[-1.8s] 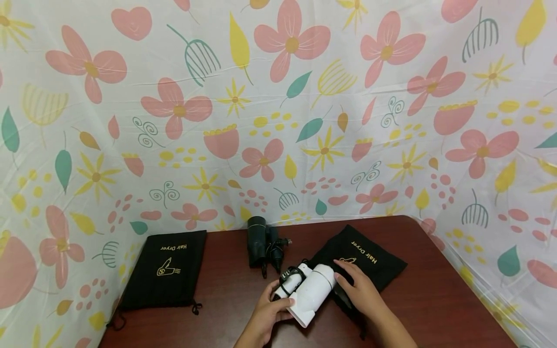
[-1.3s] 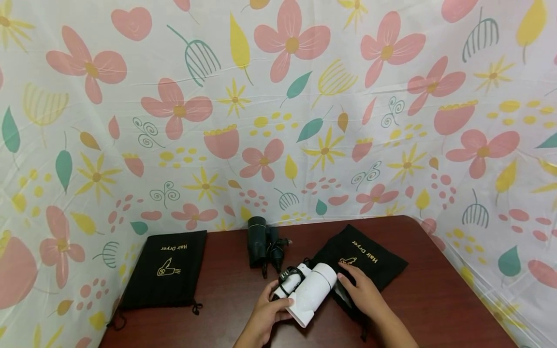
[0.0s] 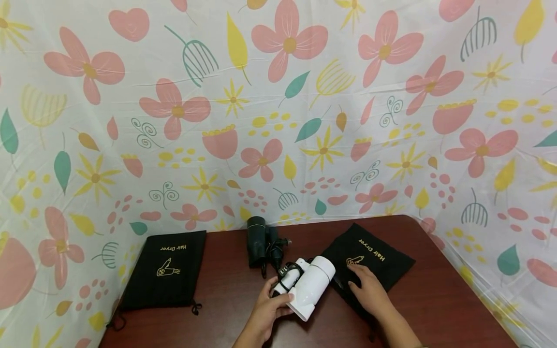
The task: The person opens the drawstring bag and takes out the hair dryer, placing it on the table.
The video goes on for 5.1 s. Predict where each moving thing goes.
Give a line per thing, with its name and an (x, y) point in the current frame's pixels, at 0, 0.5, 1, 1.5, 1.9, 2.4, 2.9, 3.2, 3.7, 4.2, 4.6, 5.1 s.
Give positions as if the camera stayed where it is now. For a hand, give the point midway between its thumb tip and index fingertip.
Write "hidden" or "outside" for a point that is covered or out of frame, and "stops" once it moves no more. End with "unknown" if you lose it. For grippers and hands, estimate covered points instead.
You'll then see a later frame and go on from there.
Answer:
white folding hair dryer: (307, 285) (309, 284) (309, 280) (307, 277) (306, 274) (306, 273) (308, 273) (308, 271) (308, 267) (307, 262) (308, 259) (308, 257)
black drawstring hair dryer bag: (365, 266) (369, 265) (372, 264) (375, 262) (376, 261) (380, 261) (388, 262) stops
left hand: (296, 285) (298, 285) (297, 283) (297, 282) (297, 280) (297, 280) (299, 279) (301, 278) (301, 277) (302, 276) (304, 274) (306, 271)
right hand: (357, 273) (363, 274) (369, 273) (377, 274) (380, 276) (385, 275) stops

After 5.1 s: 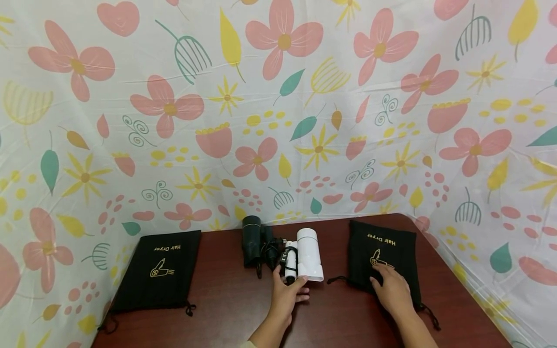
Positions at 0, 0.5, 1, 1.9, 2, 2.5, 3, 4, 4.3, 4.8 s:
white folding hair dryer: (304, 256) (304, 255) (305, 252) (306, 249) (305, 248) (305, 245) stops
black drawstring hair dryer bag: (383, 260) (384, 259) (385, 258) (384, 255) (385, 254) (387, 251) (387, 249) (391, 246) stops
left hand: (301, 271) (304, 268) (305, 265) (306, 262) (305, 261) (306, 259) stops
right hand: (381, 273) (383, 272) (384, 271) (386, 270) (387, 270) (392, 267) (397, 265) (402, 260) stops

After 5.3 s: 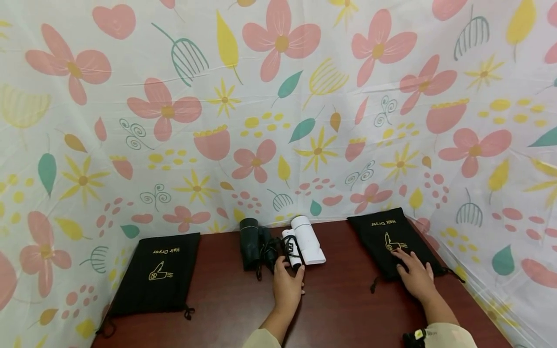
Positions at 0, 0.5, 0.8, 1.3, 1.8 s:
left hand: (303, 261) (306, 268) (307, 268) (306, 268) (305, 273)

